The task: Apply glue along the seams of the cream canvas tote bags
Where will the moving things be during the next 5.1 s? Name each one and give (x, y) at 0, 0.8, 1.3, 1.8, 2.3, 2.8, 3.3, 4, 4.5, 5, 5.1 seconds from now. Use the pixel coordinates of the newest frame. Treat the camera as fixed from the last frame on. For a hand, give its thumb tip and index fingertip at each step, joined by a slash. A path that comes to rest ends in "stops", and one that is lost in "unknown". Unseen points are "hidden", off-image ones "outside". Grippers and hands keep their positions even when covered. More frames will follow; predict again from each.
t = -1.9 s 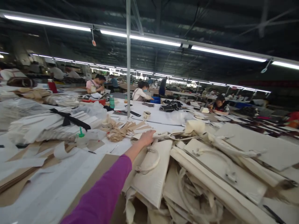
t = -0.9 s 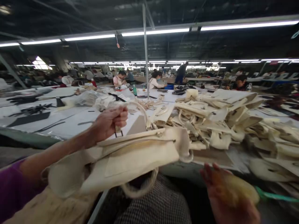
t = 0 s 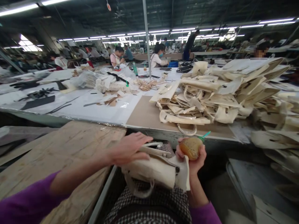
cream canvas tote bag: (154, 169) (161, 182) (150, 176) (152, 176) (158, 171) stops
amber glue bottle with green nozzle: (192, 147) (194, 149) (201, 154) (235, 210) (224, 203) (221, 189) (219, 194) (221, 185) (216, 179) (212, 175) (212, 176)
left hand: (148, 160)/(152, 144) (166, 197)/(181, 193) (163, 166)/(169, 170) (166, 154)/(169, 155) (168, 146)/(168, 148) stops
right hand: (203, 145)/(186, 141) (198, 146)/(188, 150) (205, 152)/(199, 148) (237, 208)/(234, 198) (232, 192)/(223, 190) (222, 186)/(223, 184) (224, 184)/(218, 181) (222, 181)/(221, 184) (215, 172)/(219, 172) (209, 167)/(213, 171) (209, 168)/(213, 173)

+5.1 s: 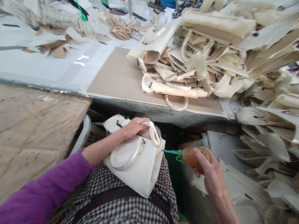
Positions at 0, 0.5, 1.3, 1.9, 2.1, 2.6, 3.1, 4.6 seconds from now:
amber glue bottle with green nozzle: (195, 157) (196, 161) (198, 159) (196, 161) (195, 163) (194, 172) (195, 175) (191, 179)
right hand: (195, 150)/(195, 152) (197, 161)/(196, 150) (198, 157)/(200, 151) (195, 160)/(198, 151) (193, 162)/(197, 153) (193, 172)/(196, 161) (194, 175)/(200, 164) (190, 180)/(192, 167)

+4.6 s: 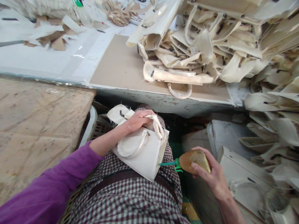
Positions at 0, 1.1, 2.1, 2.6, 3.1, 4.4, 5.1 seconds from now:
cream canvas tote bag: (139, 144) (133, 127) (136, 116) (136, 117) (135, 121) (133, 130) (133, 130)
amber glue bottle with green nozzle: (193, 162) (195, 140) (189, 130) (191, 132) (191, 136) hidden (186, 158)
left hand: (154, 120)/(155, 121) (133, 122)/(136, 127) (139, 110)/(139, 116) (139, 112)/(138, 119) (136, 121)/(136, 126) (132, 134)/(134, 136) (133, 132)/(135, 135)
right hand: (193, 162)/(194, 152) (195, 140)/(199, 134) (188, 129)/(193, 125) (188, 132)/(194, 127) (188, 135)/(193, 131) unknown

